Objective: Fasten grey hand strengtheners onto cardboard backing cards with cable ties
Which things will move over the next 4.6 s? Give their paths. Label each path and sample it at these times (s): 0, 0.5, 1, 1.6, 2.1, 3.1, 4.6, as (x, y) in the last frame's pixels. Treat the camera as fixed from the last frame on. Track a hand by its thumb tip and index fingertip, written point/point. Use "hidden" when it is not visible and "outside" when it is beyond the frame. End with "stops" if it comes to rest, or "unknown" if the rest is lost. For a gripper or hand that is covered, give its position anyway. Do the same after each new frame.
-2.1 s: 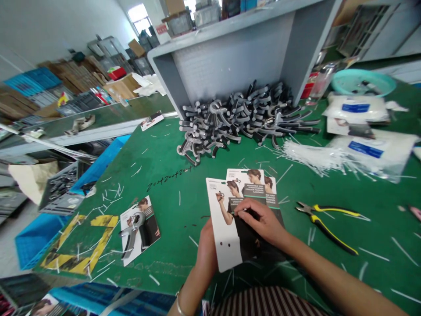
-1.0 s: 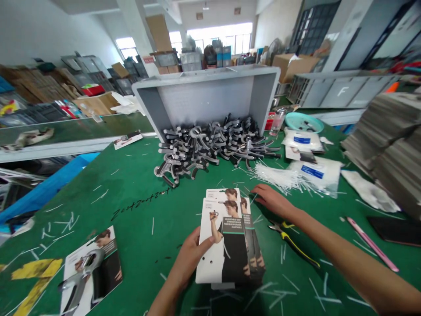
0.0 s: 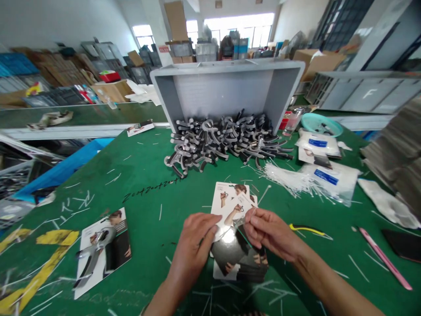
printed cardboard backing card: (238, 237) (239, 230) (235, 243) (212, 232) (223, 240) (249, 282) (236, 280)
white cable tie: (258, 202) (227, 226) (247, 207) (203, 212) (224, 217) (244, 227) (225, 253)
left hand: (216, 230)/(223, 221) (224, 242)/(224, 251) (204, 227)/(203, 227) (189, 219)/(189, 221) (199, 220)/(201, 221) (216, 263)/(219, 265) (210, 246)/(207, 236)
right hand: (253, 215)/(247, 219) (231, 229)/(226, 232) (241, 213)/(240, 213) (201, 214)/(197, 215) (220, 219)/(213, 218) (235, 236)/(233, 239) (220, 254)/(221, 250)

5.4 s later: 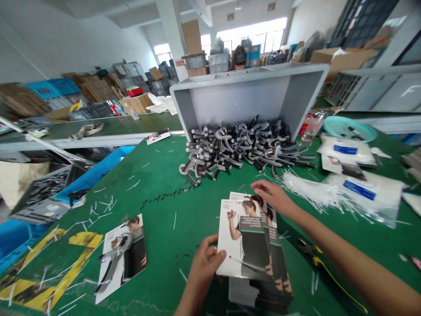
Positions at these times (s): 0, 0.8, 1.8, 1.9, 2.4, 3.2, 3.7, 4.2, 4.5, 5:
printed cardboard backing card: (243, 237) (251, 244) stops
grey hand strengthener: hidden (242, 190) (252, 239) (253, 240) (252, 242) stops
left hand: (227, 249)/(220, 239) (215, 227)/(209, 206) (249, 224)/(253, 222) (252, 228)/(255, 227) (252, 234)/(255, 233) (250, 232)/(254, 231) (249, 233)/(254, 231) (252, 234)/(252, 236) (263, 283)/(267, 283) (236, 269)/(235, 264)
right hand: (254, 191)/(250, 188) (261, 191)/(246, 200) (263, 255)/(257, 247) (264, 256)/(257, 249) (254, 236)/(255, 240) (252, 243)/(251, 248) (252, 242)/(252, 246) (255, 235)/(252, 226) (254, 234)/(250, 223) (251, 274)/(251, 274)

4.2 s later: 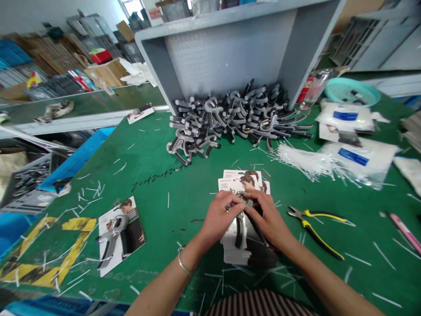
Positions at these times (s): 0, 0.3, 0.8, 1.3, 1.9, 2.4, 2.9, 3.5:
left hand: (244, 206)/(244, 208) (254, 247)/(258, 247) (229, 238)/(228, 234) (224, 237)/(227, 233) (229, 234)/(231, 230) (224, 227)/(222, 221) (231, 233)/(233, 231) (235, 236)/(235, 235)
right hand: (247, 207)/(244, 198) (246, 206)/(243, 196) (243, 241)/(243, 241) (240, 234)/(241, 241) (243, 241)/(243, 243) (239, 234)/(240, 235) (242, 234)/(243, 235) (242, 236)/(245, 238)

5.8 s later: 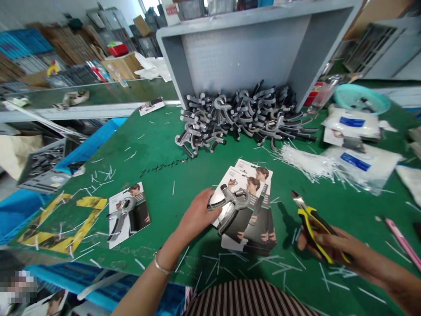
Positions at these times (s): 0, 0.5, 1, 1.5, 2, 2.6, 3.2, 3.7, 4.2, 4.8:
printed cardboard backing card: (236, 205) (238, 197) (239, 198) (225, 188) (228, 183) (231, 188) (159, 205) (108, 217) stops
grey hand strengthener: (234, 204) (239, 203) (240, 204) (225, 185) (224, 181) (227, 185) (160, 201) (106, 214) stops
yellow and black cutting pliers: (314, 225) (262, 240) (261, 227) (253, 241) (234, 244) (231, 238) (304, 222) (298, 224) stops
printed cardboard backing card: (253, 206) (253, 206) (253, 206) (253, 206) (253, 206) (253, 206) (253, 206) (247, 192) (239, 193) (226, 203)
left hand: (220, 208)/(219, 194) (225, 211)/(219, 192) (226, 208)/(221, 192) (214, 193)/(215, 190) (213, 196)/(213, 192) (213, 199)/(214, 198) unknown
right hand: (313, 231)/(303, 237) (270, 253)/(253, 245) (262, 233)/(258, 240) (254, 263)/(243, 255) (243, 260)/(216, 245) (230, 246)/(224, 253) (302, 232)/(307, 222) (291, 166)/(293, 166) (284, 169)/(286, 167) (280, 164)/(279, 164)

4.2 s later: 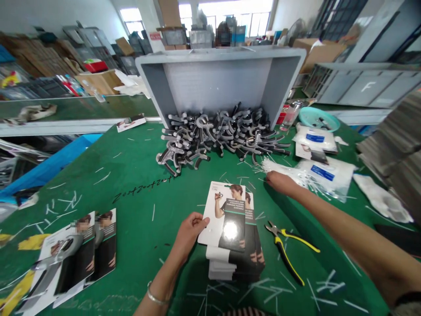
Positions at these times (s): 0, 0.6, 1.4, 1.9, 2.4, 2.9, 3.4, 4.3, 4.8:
printed cardboard backing card: (224, 216) (208, 231) (189, 240) (187, 236) (201, 242) (199, 248) (200, 248) (208, 243) (215, 238)
white cable tie: hidden (262, 190) (207, 215) (213, 222) (214, 226) (214, 225) (213, 231) (214, 227) (217, 221)
left hand: (211, 218)/(206, 222) (203, 232)/(205, 227) (188, 237)/(190, 227) (186, 223)/(190, 218) (197, 242)/(197, 241) (196, 276)/(206, 265) (207, 252)/(210, 254) (204, 259)/(216, 243) (206, 249)/(215, 241)
right hand: (266, 182)/(268, 181) (260, 182)/(260, 181) (212, 209)/(210, 209) (213, 225)/(209, 227) (212, 228)/(209, 231) (213, 228)/(212, 231) (212, 231)/(212, 234) (216, 228)/(213, 228) (222, 222)/(219, 221)

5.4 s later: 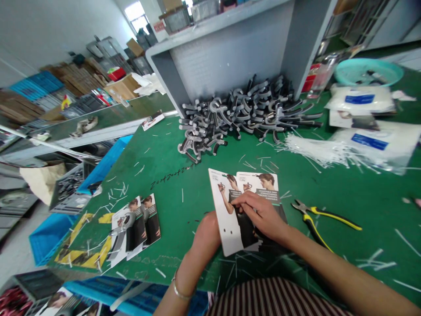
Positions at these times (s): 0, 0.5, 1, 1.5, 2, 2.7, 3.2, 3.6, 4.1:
printed cardboard backing card: (233, 212) (225, 205) (232, 202) (238, 208) (252, 208) (246, 215) (242, 220) (238, 217) (230, 219)
white cable tie: hidden hidden (238, 197) (240, 204) (243, 214) (238, 211) (235, 214) hidden hidden
right hand: (242, 204)/(233, 207) (233, 204)/(233, 208) (239, 199)/(237, 197) (243, 199)/(241, 203) (252, 196)/(251, 197) (247, 204)/(246, 208) (245, 209)/(243, 212) (243, 213)/(239, 215) (234, 214)/(235, 216)

